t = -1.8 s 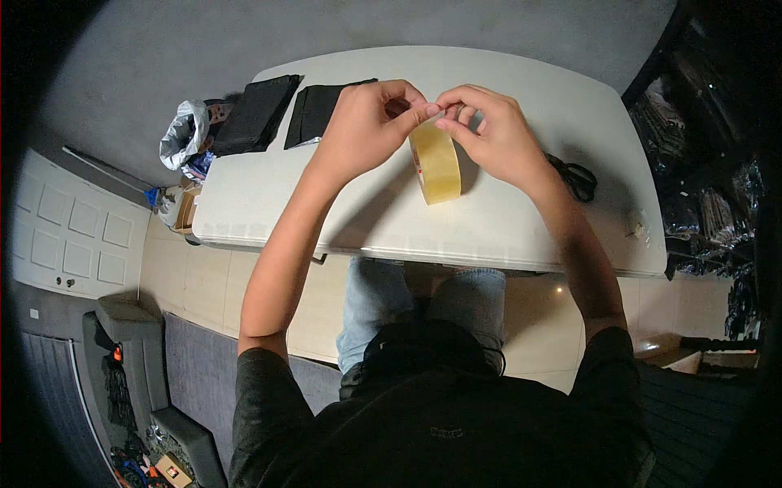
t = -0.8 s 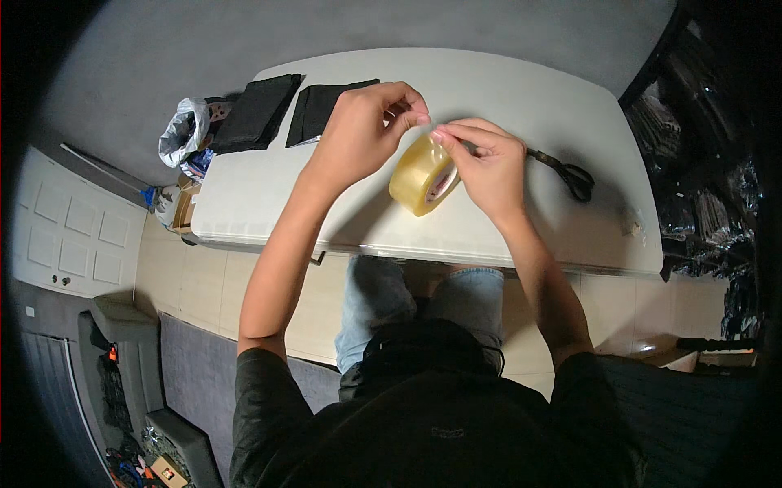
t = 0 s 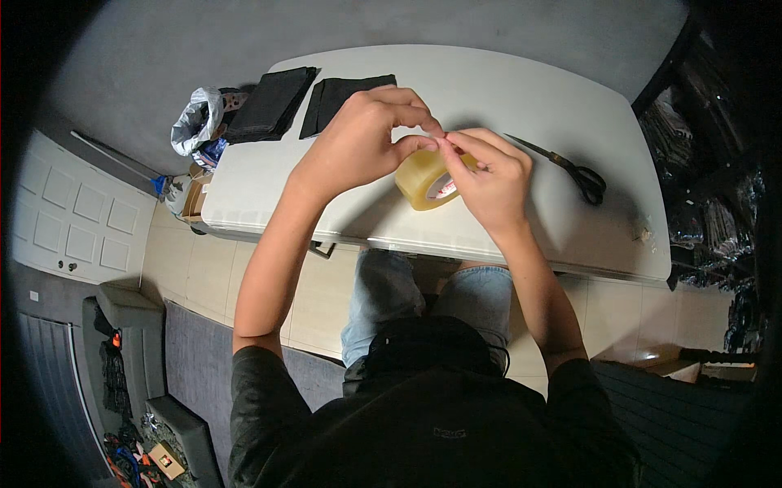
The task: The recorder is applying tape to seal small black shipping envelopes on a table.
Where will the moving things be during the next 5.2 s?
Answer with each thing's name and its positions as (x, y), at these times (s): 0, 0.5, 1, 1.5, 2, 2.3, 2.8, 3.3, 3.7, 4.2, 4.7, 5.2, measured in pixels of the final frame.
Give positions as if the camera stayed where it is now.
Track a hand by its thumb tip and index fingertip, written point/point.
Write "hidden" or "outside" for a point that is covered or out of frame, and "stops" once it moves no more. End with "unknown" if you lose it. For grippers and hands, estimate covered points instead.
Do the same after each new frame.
roll of clear packing tape: (431, 178) (430, 179) (429, 178) (441, 171) (451, 162) stops
black-handled scissors: (566, 165) (566, 165) (566, 165) (566, 165) (566, 165) (566, 165) (559, 160) (549, 163) (537, 171) (532, 163) (549, 160) (602, 181)
left hand: (434, 146)/(437, 132) (433, 146)/(433, 132) (432, 153)/(441, 116) (437, 184)/(438, 131) (469, 106)/(474, 108) (475, 102)/(476, 110) (478, 109)/(478, 114) (487, 109)/(482, 117) stops
right hand: (445, 145)/(451, 138) (444, 147)/(450, 139) (440, 147)/(446, 140) (461, 129)/(463, 124) (485, 110)/(483, 108) (564, 143)/(564, 135) (591, 193)/(584, 179) (569, 239)/(572, 221) (567, 239)/(571, 226) (551, 226)/(570, 229) (560, 217)/(576, 220) (602, 221)/(614, 217)

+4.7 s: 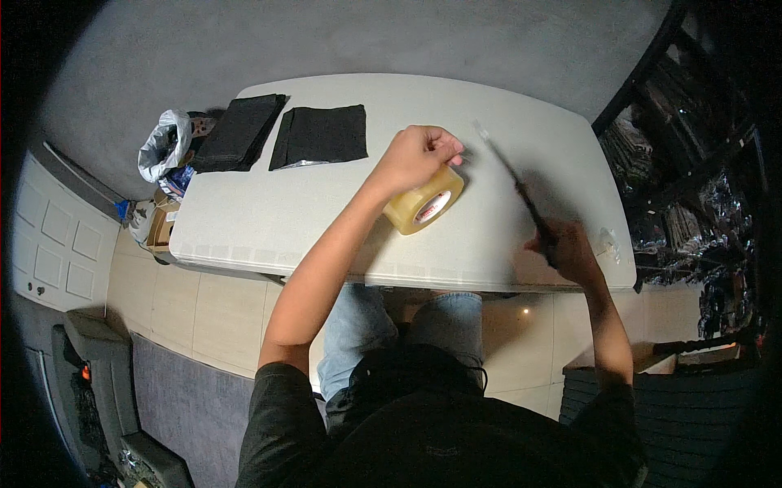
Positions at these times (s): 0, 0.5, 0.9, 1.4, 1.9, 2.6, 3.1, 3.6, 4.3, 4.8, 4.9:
roll of clear packing tape: (424, 200) (422, 200) (422, 200) (425, 200) (424, 201) (426, 203) (435, 191) (555, 313) (551, 353) stops
black-handled scissors: (524, 195) (567, 206) (576, 214) stops
left hand: (455, 148)/(455, 151) (456, 146)/(455, 153) (452, 144)/(452, 152) (453, 146)/(451, 153) (450, 144)/(446, 152) (462, 149)/(459, 152) (445, 215)/(421, 155) (547, 362)/(545, 266) (560, 362)/(553, 313) stops
right hand: (528, 242)/(543, 244) (567, 240)/(578, 235) (571, 218)/(575, 213) (521, 174)/(523, 174) (603, 213)/(604, 214) (511, 174)/(514, 167) (452, 141)/(458, 138) (588, 244)/(592, 246) (568, 278)/(569, 275) (562, 280)/(566, 274) (559, 280)/(566, 273)

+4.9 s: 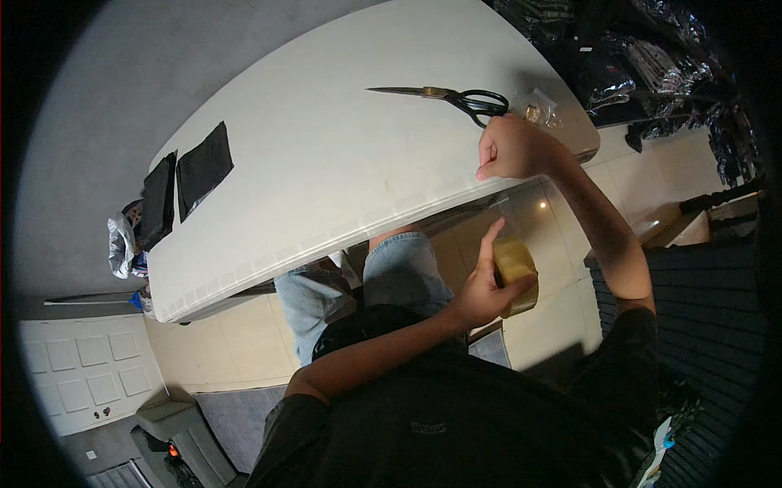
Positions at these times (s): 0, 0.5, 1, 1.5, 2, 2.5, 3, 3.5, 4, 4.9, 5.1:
roll of clear packing tape: (514, 276) (516, 278) (512, 279) (513, 280) (510, 281) (512, 280) (506, 293) (401, 315) (243, 359) (216, 378) (182, 354)
black-handled scissors: (446, 95) (446, 95) (446, 95) (547, 146) (575, 184) (562, 178) (567, 188) (486, 64) (358, 55) (396, 50) (396, 50)
left hand: (530, 280)/(500, 220) (529, 279)/(500, 223) (528, 280)/(493, 221) (528, 282)/(498, 223) (523, 282)/(496, 225) (524, 280)/(500, 225) (517, 295)/(499, 235) (415, 341)/(387, 257) (258, 371)/(218, 319) (227, 385)/(204, 339) (193, 374)/(173, 322)
right hand: (482, 179)/(492, 167) (490, 177)/(504, 148) (486, 112)/(476, 101) (592, 193)/(571, 156) (621, 211)/(602, 191) (601, 201)/(587, 183) (606, 197)/(594, 181) (519, 89)/(509, 75) (369, 76)/(367, 65) (187, 334)/(189, 332) (167, 311)/(172, 309)

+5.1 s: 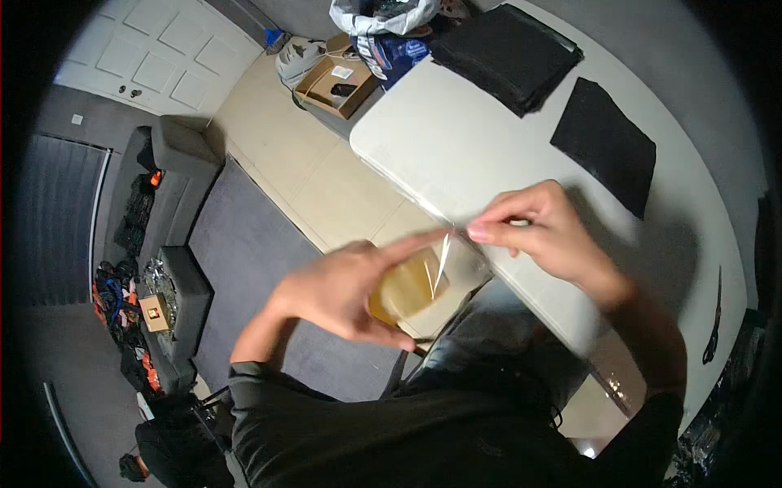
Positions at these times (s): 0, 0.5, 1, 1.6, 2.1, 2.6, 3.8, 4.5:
roll of clear packing tape: (406, 285) (341, 95) (364, 103) (376, 113) (358, 102) stops
black shipping envelope: (607, 143) (607, 143) (607, 143) (607, 143) (607, 143) (607, 143) (612, 144) (594, 167)
left hand: (404, 337)/(443, 234) (314, 112)/(345, 79) (344, 107)/(375, 94) (355, 121)/(385, 104) (321, 147)/(318, 134) (438, 286)/(445, 281) (590, 149)/(583, 125) (593, 142)/(619, 126)
right hand: (472, 232)/(468, 226) (390, 103)/(395, 104) (401, 113)/(415, 114) (429, 135)/(402, 118) (555, 235)/(550, 221) (529, 401)/(532, 407) (632, 235)/(636, 232) (629, 199)/(640, 200)

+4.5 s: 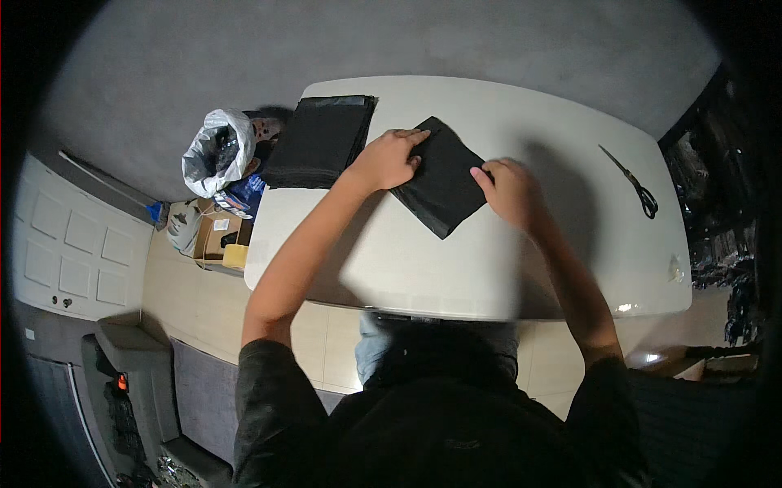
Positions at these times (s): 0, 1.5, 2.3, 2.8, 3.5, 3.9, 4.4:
black shipping envelope: (437, 177) (439, 225) (436, 227) (435, 228) (439, 225) (440, 231) (443, 238)
left hand: (415, 163)/(428, 133) (397, 181)/(382, 171) (393, 196)/(377, 177) (394, 195)/(377, 176) (396, 191)/(389, 183) (399, 203)/(399, 190) (379, 209)/(397, 199)
right hand: (471, 180)/(484, 171) (442, 186)/(447, 163) (455, 192)/(456, 173) (454, 196)/(455, 174) (468, 187)/(470, 174) (466, 203)/(470, 189) (486, 204)/(481, 200)

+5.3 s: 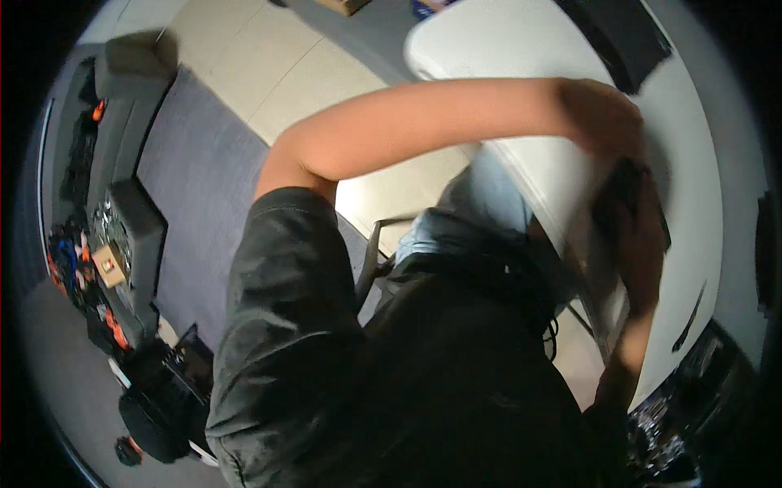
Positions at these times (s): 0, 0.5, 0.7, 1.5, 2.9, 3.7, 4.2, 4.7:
roll of clear packing tape: outside outside (331, 223) (323, 166) (728, 212) (713, 194) (714, 207) (714, 207)
black shipping envelope: (626, 207) (636, 205) (657, 229) (639, 219) (679, 285) stops
left hand: (617, 139)/(620, 146) (327, 213)/(326, 214) (356, 218)/(351, 216) (327, 182)/(313, 188) (747, 182)/(746, 182) (704, 165)/(709, 144) (696, 168)/(699, 141) (697, 176)/(699, 149)
right hand: (626, 204)/(646, 169) (644, 217)/(655, 183) (665, 230)/(677, 200) (645, 221)/(659, 192) (726, 237)/(735, 226) (696, 261)/(718, 239) (681, 259)/(726, 247) (710, 252)/(716, 248)

